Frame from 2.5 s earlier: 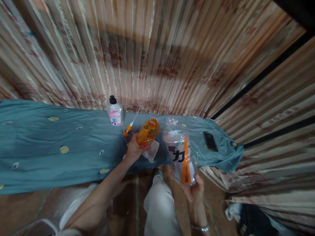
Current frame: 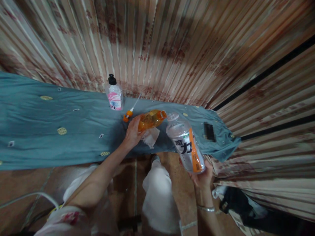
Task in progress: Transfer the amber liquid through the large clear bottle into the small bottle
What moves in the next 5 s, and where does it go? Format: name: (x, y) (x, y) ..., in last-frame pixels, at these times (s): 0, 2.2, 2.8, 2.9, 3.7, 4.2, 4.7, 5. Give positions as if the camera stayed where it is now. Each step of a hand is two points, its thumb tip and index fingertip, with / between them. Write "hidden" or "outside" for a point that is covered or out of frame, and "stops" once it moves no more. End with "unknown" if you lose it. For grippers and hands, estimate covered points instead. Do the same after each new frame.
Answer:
large clear bottle with orange and white label: (186, 144) (191, 144) (192, 137) (191, 136) (188, 132) (193, 134) (195, 135) (197, 136)
right hand: (203, 158)/(195, 152) (205, 163)/(200, 148) (213, 148)/(204, 141) (214, 145)/(204, 139) (215, 141)/(200, 136) (211, 145)/(203, 137) (216, 146)/(206, 139) (219, 147)/(209, 140)

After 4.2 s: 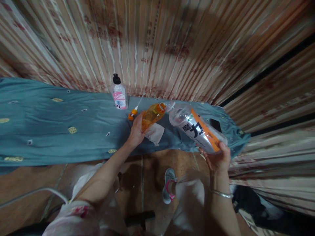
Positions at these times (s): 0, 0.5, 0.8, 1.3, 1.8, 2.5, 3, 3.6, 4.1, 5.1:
small amber plastic bottle: (153, 115) (154, 116) (155, 117) (156, 118) stops
large clear bottle with orange and white label: (198, 130) (200, 130) (202, 131) (205, 133) (206, 133) stops
right hand: (218, 140)/(209, 133) (223, 140)/(212, 134) (226, 142)/(216, 135) (230, 143)/(218, 138) (234, 145)/(219, 137) (235, 145)/(220, 136) (237, 146)/(223, 136) stops

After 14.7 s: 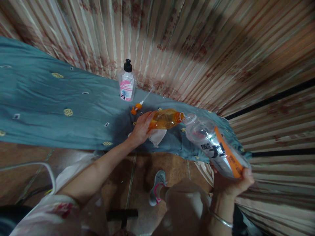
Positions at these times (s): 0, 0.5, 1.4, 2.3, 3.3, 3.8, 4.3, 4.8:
right hand: (247, 168)/(231, 155) (247, 168)/(230, 155) (248, 169)/(231, 155) (247, 169)/(231, 155) (248, 169)/(231, 156) (248, 169)/(231, 156) (250, 170)/(233, 156) (260, 177)/(234, 154)

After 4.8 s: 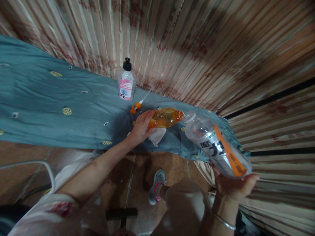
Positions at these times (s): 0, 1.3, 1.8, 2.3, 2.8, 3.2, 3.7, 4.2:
right hand: (259, 176)/(233, 153) (241, 169)/(233, 155) (244, 170)/(233, 155) stops

